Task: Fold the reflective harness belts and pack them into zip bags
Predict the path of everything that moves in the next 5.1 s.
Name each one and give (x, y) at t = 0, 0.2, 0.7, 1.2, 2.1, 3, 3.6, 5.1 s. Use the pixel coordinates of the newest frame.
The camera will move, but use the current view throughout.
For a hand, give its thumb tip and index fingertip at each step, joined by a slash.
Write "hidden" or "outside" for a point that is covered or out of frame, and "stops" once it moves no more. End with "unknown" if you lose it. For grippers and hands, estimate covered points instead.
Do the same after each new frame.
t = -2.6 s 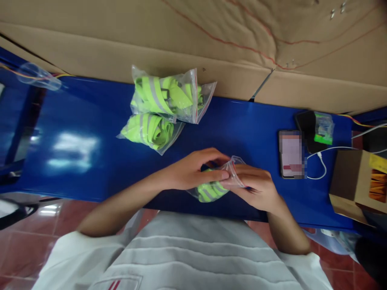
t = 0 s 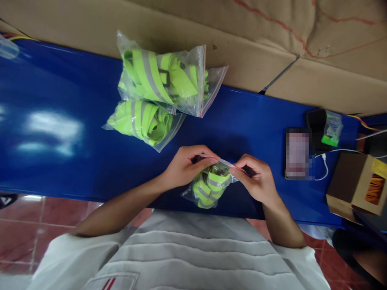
rolled neon reflective harness belt: (210, 186) (211, 190) (211, 193) (212, 196) (210, 197) (211, 199) (214, 196) (230, 149)
clear zip bag with red seal: (210, 181) (212, 183) (211, 188) (212, 190) (210, 191) (210, 194) (213, 191) (235, 144)
neon reflective harness belt with black buckle: (141, 122) (141, 122) (141, 122) (141, 122) (141, 122) (141, 122) (141, 122) (146, 129)
clear zip bag with red seal: (145, 123) (145, 123) (145, 123) (145, 123) (145, 123) (145, 123) (145, 123) (154, 130)
left hand: (219, 160)/(218, 162) (220, 167)/(218, 165) (221, 167)/(219, 168) (224, 172)/(222, 170) (223, 172)/(221, 171) (222, 172)/(222, 172) (222, 169)/(222, 169) (153, 158)/(141, 128)
right hand: (229, 168)/(233, 174) (229, 175)/(230, 170) (225, 171)/(228, 173) (225, 173)/(226, 173) (224, 174)/(224, 174) (224, 173)/(223, 174) (226, 172)/(229, 174) unknown

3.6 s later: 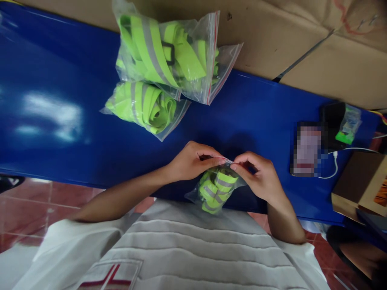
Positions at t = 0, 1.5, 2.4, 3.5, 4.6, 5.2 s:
rolled neon reflective harness belt: (218, 189) (240, 140) stops
clear zip bag with red seal: (217, 184) (244, 135) stops
neon reflective harness belt with black buckle: (142, 106) (140, 115) (154, 143) (163, 162) (160, 166) (159, 163)
clear zip bag with red seal: (146, 109) (150, 117) (167, 146) (177, 160) (173, 170) (169, 163)
left hand: (227, 162)/(228, 163) (155, 147)/(141, 113) (159, 171)/(184, 170) (184, 174)/(184, 177) (190, 183)/(184, 188) (174, 196)/(184, 144)

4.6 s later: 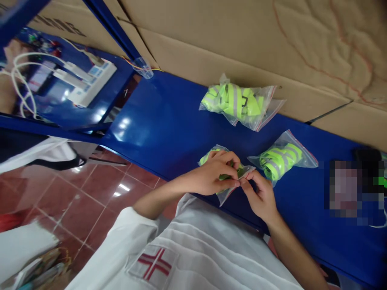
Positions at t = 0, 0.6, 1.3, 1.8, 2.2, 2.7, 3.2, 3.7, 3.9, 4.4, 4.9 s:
rolled neon reflective harness belt: (280, 160) (280, 160) (280, 160) (280, 160) (280, 160) (280, 160) (280, 160) (280, 160) (283, 148) (196, 98) (201, 109)
clear zip bag with red seal: (284, 157) (284, 157) (284, 157) (284, 157) (284, 157) (284, 157) (284, 157) (284, 157) (283, 142) (195, 92) (201, 106)
neon reflective harness belt with black buckle: (221, 164) (218, 162) (220, 167) (234, 179) (239, 179) (235, 174) (249, 176) (229, 176) (216, 170) (224, 186) (224, 174)
clear zip bag with red seal: (226, 171) (222, 165) (224, 169) (237, 181) (239, 180) (211, 167) (173, 118) stops
left hand: (241, 182)/(233, 186) (219, 194)/(239, 153) (213, 170)/(228, 156) (226, 179)/(250, 174) (233, 188)/(259, 179) (206, 173)/(221, 155) (216, 177)/(215, 129) (231, 174)/(221, 155) (216, 171)/(205, 154) (224, 184)/(218, 166) (225, 170)/(217, 155)
right hand: (243, 179)/(244, 185) (244, 173)/(247, 182) (235, 177)/(234, 175) unknown

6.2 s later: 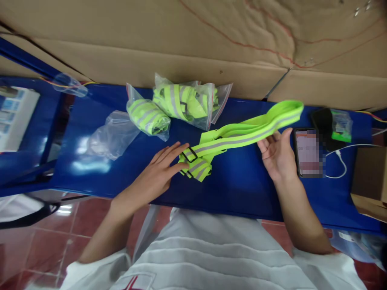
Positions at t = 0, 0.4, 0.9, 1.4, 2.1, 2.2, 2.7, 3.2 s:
neon reflective harness belt with black buckle: (227, 140) (224, 139) (229, 147) (225, 148) (218, 147) (220, 146) (219, 147) (226, 161)
left hand: (166, 171)/(189, 167) (201, 179)/(205, 162) (193, 197)/(187, 185) (190, 193)/(186, 187) (167, 172)/(153, 165) (169, 169)/(156, 161) (155, 161)/(146, 149) (195, 179)/(200, 172)
right hand: (284, 127)/(265, 125) (235, 164)/(226, 153) (229, 161)/(223, 146) (229, 161)/(223, 145) (225, 167)/(220, 154) (224, 169)/(218, 158) (224, 172)/(217, 162) (202, 181)/(203, 170)

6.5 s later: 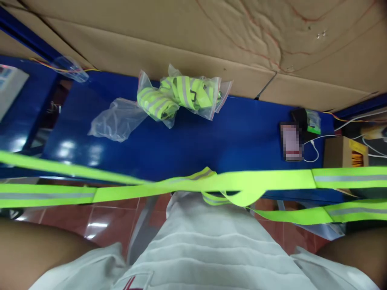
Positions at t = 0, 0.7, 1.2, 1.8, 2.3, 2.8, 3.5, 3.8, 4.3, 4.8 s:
neon reflective harness belt with black buckle: hidden hidden (213, 144) (215, 144) (218, 145) (221, 147) (231, 143) (240, 142) (269, 108) (269, 103)

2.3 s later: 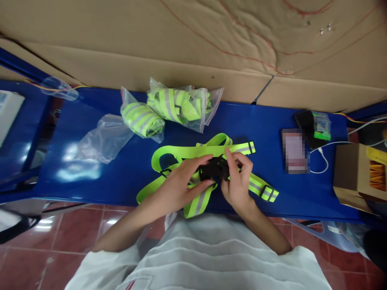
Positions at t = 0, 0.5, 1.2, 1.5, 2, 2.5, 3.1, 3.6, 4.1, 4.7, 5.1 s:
neon reflective harness belt with black buckle: (206, 168) (207, 171) (217, 169) (226, 169) (243, 157) (240, 153) (243, 135) (245, 128) (236, 118) (212, 123) (215, 131)
left hand: (209, 181)/(212, 158) (212, 185)/(215, 158) (187, 187)/(222, 168) (217, 201)/(228, 160) (222, 171)/(216, 134) unknown
right hand: (228, 172)/(229, 150) (213, 201)/(217, 161) (242, 167)/(238, 179) (250, 165)/(240, 168) (288, 160)/(263, 162) unknown

